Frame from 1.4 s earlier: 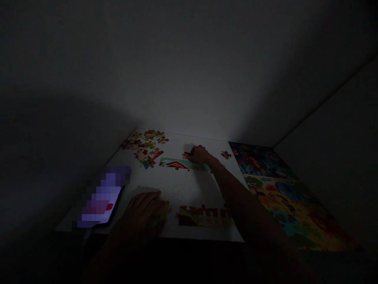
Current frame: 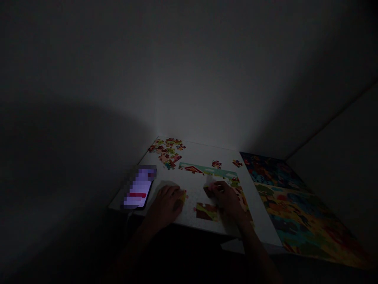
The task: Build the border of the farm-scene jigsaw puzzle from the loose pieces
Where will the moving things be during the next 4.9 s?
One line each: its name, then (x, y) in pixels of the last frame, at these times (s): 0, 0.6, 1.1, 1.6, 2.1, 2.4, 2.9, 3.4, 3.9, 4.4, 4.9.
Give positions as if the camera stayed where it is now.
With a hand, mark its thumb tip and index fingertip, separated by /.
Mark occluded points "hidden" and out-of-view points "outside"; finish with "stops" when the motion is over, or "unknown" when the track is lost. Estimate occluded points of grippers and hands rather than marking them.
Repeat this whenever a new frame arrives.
dark red puzzle piece: (209, 191) (203, 149) (202, 155) stops
pink and green edge puzzle piece: (181, 147) (181, 147) (181, 156) (188, 208) (188, 206) (189, 207) (189, 206) (189, 208) (191, 207) (189, 207) (188, 208)
yellow-green puzzle piece: (182, 197) (182, 197) (182, 197) (182, 197) (182, 197) (182, 197) (182, 197) (182, 197) (182, 197) (183, 190) (178, 195)
left hand: (179, 202)/(185, 192) (181, 201)/(184, 192) (181, 201)/(184, 192) (186, 214)/(188, 196) (185, 212)/(190, 197) (187, 214)/(192, 199) (190, 213)/(195, 204) (190, 213)/(195, 206) (193, 213)/(195, 206) (178, 193)/(178, 183) (175, 201)/(176, 190)
right hand: (212, 184)/(213, 186) (195, 152)/(197, 149) (179, 156)/(182, 152) (189, 207)/(194, 210) (214, 212)/(211, 208) (214, 213)/(211, 208) (214, 213)/(212, 209) (215, 213)/(211, 208) (204, 208)/(202, 206) (192, 209)/(193, 204) (192, 208)/(193, 204)

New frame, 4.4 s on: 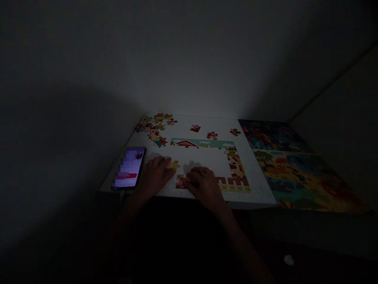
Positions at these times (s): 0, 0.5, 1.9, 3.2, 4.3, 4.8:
yellow-green puzzle piece: (173, 166) (169, 172) (171, 182) (171, 183) (178, 154) (176, 153)
left hand: (171, 170)/(170, 159) (168, 178)/(168, 166) (167, 186)/(173, 178) (169, 187)/(175, 182) (171, 162)/(176, 152) (172, 162)/(174, 150)
right hand: (185, 182)/(186, 178) (185, 182)/(186, 178) (185, 183)/(186, 178) (185, 182)/(185, 177) (192, 129)/(198, 125) (194, 129)/(200, 127)

